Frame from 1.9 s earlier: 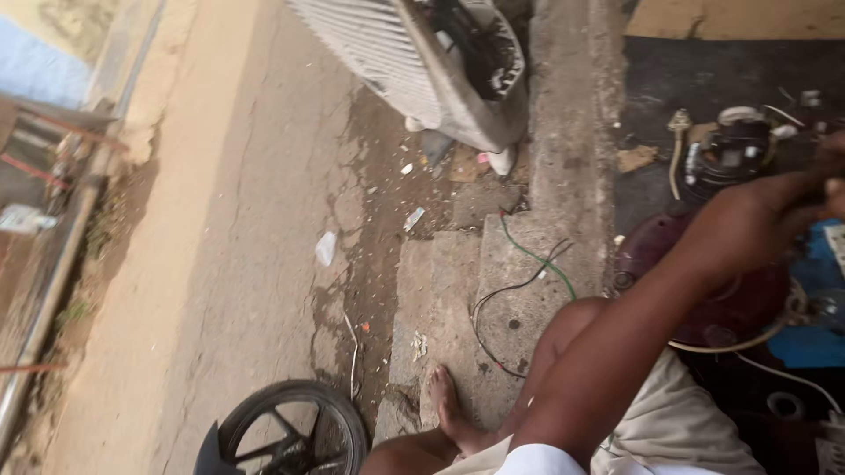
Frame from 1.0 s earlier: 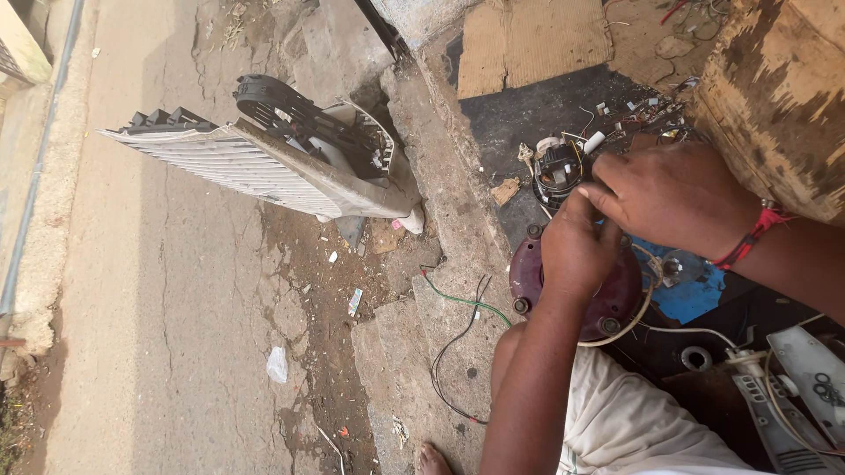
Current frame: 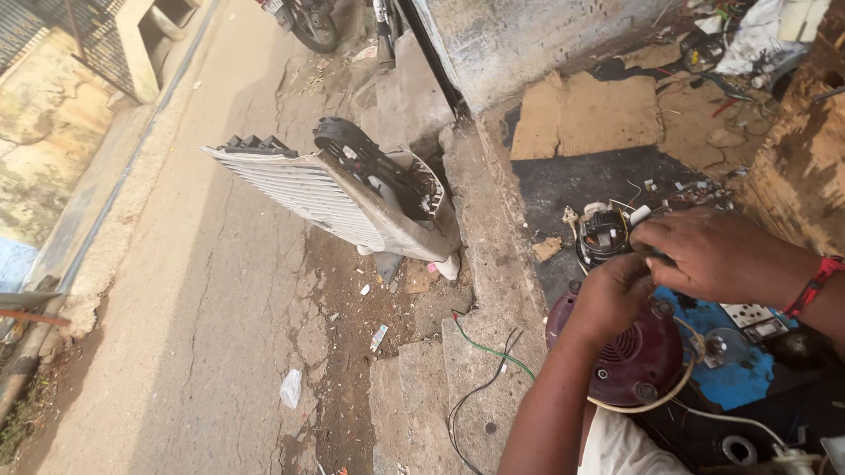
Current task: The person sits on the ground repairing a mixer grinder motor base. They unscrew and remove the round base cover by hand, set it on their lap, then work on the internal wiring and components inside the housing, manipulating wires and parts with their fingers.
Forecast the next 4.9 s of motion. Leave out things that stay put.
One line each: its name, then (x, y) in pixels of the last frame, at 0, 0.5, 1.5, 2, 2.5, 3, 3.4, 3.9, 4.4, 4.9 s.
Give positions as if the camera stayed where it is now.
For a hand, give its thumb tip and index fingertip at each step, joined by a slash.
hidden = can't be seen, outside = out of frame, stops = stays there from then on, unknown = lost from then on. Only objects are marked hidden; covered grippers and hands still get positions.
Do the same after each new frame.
green and yellow screwdriver: (656, 259) (655, 260) (653, 262) (645, 277) (633, 281) (623, 286) (625, 284) (628, 281) (631, 279) (628, 285)
left hand: (656, 280)/(654, 262) (670, 269)/(655, 251) (659, 279)/(642, 266) (653, 294)/(639, 282) (646, 293)/(645, 287) (641, 302)/(640, 287) (646, 294)/(629, 287) (647, 290)/(639, 287) (646, 292)/(639, 285) (640, 298)/(639, 285)
right hand: (648, 266)/(639, 236) (648, 257)/(648, 237) (650, 269)/(659, 244) (638, 290)/(644, 260) (638, 286)/(623, 254) (633, 291)/(629, 271) (622, 278)/(632, 262) (621, 284)/(641, 264) (633, 283)/(619, 249) (630, 288)/(611, 262)

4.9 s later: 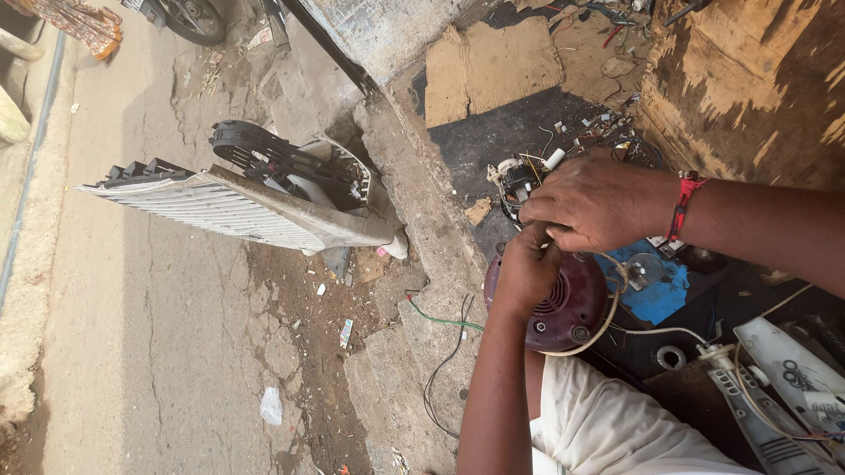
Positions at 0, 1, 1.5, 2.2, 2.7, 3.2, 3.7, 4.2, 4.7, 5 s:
green and yellow screwdriver: (552, 230) (552, 203) (561, 225) (562, 230) (565, 235) (574, 230) outside outside outside outside
left hand: (567, 238)/(563, 226) (576, 224)/(546, 216) (548, 294)/(519, 273) (556, 319)/(537, 300) (554, 322)/(532, 297) (549, 318)/(527, 293) (536, 329)/(511, 300) (531, 335)/(507, 303) stops
right hand: (552, 233)/(531, 211) (537, 214)/(549, 188) (536, 196)/(544, 181) (550, 187)/(545, 164) (546, 210)/(526, 190) (588, 197)/(553, 187) outside outside outside outside

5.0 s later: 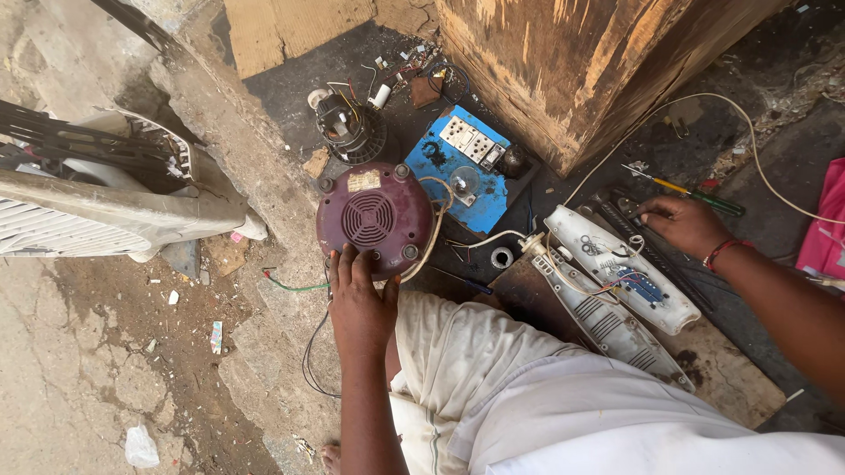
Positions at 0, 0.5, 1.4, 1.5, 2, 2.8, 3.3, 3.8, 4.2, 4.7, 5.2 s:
blue-handled screwdriver: (469, 282) (469, 282) (475, 282) (471, 280) (466, 275) (539, 156) (416, 140) (342, 157) (335, 174) (338, 171) hidden
left hand: (396, 275)/(366, 250) (400, 278)/(369, 250) (418, 272)/(385, 242) (421, 270)/(387, 240) (427, 274)/(392, 241) (412, 229)/(379, 217) (413, 232)/(380, 220) (423, 232)/(388, 220) (427, 229)/(390, 217) (428, 223)/(391, 212) (426, 222)/(390, 211)
right hand: (630, 212)/(626, 204) (632, 203)/(627, 196) (499, 286)/(493, 276) (490, 289)/(488, 280) (487, 282)/(491, 284) (564, 159)/(562, 149) (449, 146)/(447, 134) (373, 169)/(372, 147) (368, 184)/(366, 166) (365, 177)/(376, 155) (371, 173)/(365, 157)

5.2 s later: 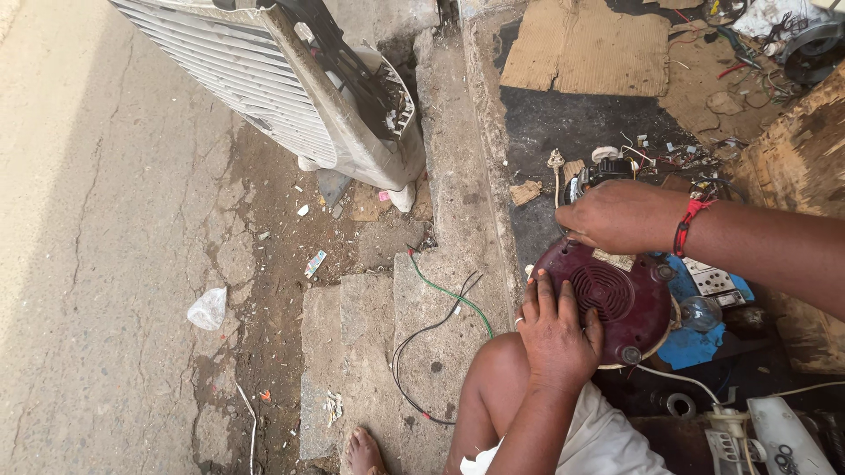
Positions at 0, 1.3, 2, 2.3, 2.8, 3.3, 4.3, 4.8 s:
left hand: (592, 315)/(562, 281) (572, 234)/(566, 234) (579, 229)/(573, 221) (580, 237)/(576, 227) (571, 246)/(564, 225) (580, 239)/(571, 225) (579, 230)/(562, 215) unknown
right hand: (576, 242)/(579, 225) (570, 225)/(588, 216) (581, 233)/(579, 211) (573, 229)/(597, 220) (586, 240)/(595, 218) (580, 242)/(591, 222) unknown

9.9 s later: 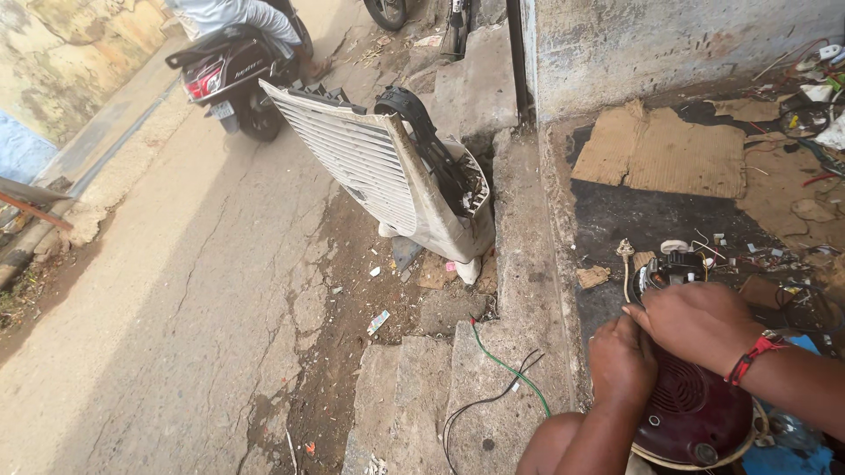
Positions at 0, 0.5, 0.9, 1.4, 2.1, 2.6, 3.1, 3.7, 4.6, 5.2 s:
left hand: (642, 328)/(636, 327) (651, 325)/(653, 320) (651, 316)/(644, 317) (647, 320)/(647, 313) (658, 317)/(652, 308) (653, 320)/(646, 307) (634, 315)/(625, 315) (648, 323)/(643, 308) (641, 317)/(637, 311) (648, 316)/(641, 305)
right hand: (631, 313)/(662, 314) (643, 326)/(649, 307) (636, 304)/(665, 299) (632, 315)/(646, 300) (642, 308)/(668, 299) (646, 325)/(654, 303) (619, 312)/(649, 307) (640, 317)/(653, 302) (630, 310)/(657, 309) (641, 316)/(650, 301)

